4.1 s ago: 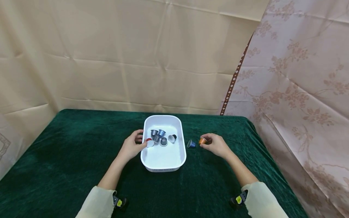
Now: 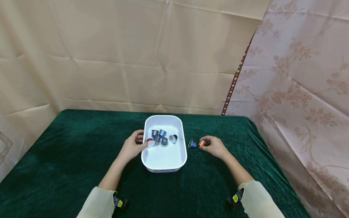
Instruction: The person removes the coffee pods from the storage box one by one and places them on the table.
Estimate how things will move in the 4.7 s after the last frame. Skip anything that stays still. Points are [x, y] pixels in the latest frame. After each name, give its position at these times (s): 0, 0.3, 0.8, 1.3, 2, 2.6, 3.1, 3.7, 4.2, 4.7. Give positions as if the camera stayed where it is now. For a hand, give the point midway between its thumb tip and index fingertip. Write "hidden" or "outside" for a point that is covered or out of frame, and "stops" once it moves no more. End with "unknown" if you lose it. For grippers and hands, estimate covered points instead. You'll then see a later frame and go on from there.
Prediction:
right hand: [201, 143] [201, 143] [201, 143] [202, 141] [201, 138] [197, 136] [193, 135] [189, 135] [185, 134] [179, 135]

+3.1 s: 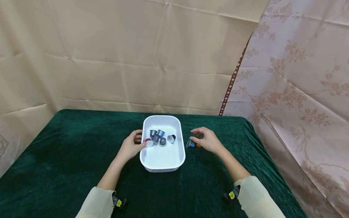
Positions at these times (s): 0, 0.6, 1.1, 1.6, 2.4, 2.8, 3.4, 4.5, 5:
right hand: [191, 135] [187, 134] [183, 134] [178, 135] [169, 137] [167, 138] [164, 139] [161, 141] [160, 140]

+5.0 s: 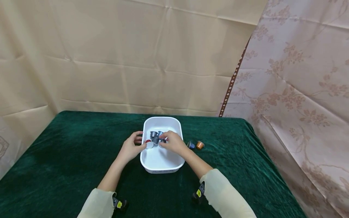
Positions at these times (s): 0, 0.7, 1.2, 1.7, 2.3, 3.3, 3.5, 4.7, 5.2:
dark gray coffee pod: [163, 142] [163, 142] [163, 142] [162, 142] [162, 142] [163, 139] [163, 139] [164, 137] [166, 135]
right hand: [160, 141] [161, 141] [160, 142] [160, 143] [161, 143] [161, 140] [161, 140] [162, 137] [165, 135]

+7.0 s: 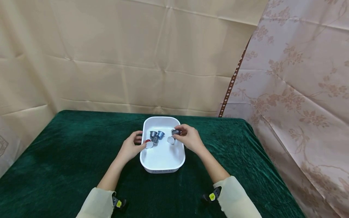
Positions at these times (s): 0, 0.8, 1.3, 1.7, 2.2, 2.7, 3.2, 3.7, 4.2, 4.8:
dark gray coffee pod: [176, 133] [180, 132] [183, 131] [185, 131] [187, 131] [190, 131] [193, 132] [196, 133] [199, 134] [203, 135]
right hand: [175, 132] [180, 131] [183, 130] [185, 130] [188, 130] [191, 130] [193, 131] [196, 132] [199, 133] [204, 134]

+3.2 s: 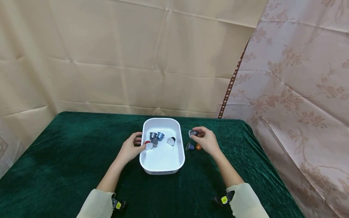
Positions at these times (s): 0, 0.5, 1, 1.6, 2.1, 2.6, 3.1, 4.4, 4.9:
dark gray coffee pod: [193, 133] [196, 134] [198, 135] [203, 136] [206, 137] [208, 138] [208, 141] stops
right hand: [193, 132] [196, 133] [199, 134] [203, 135] [206, 136] [208, 137] [209, 139] [209, 142] [209, 142]

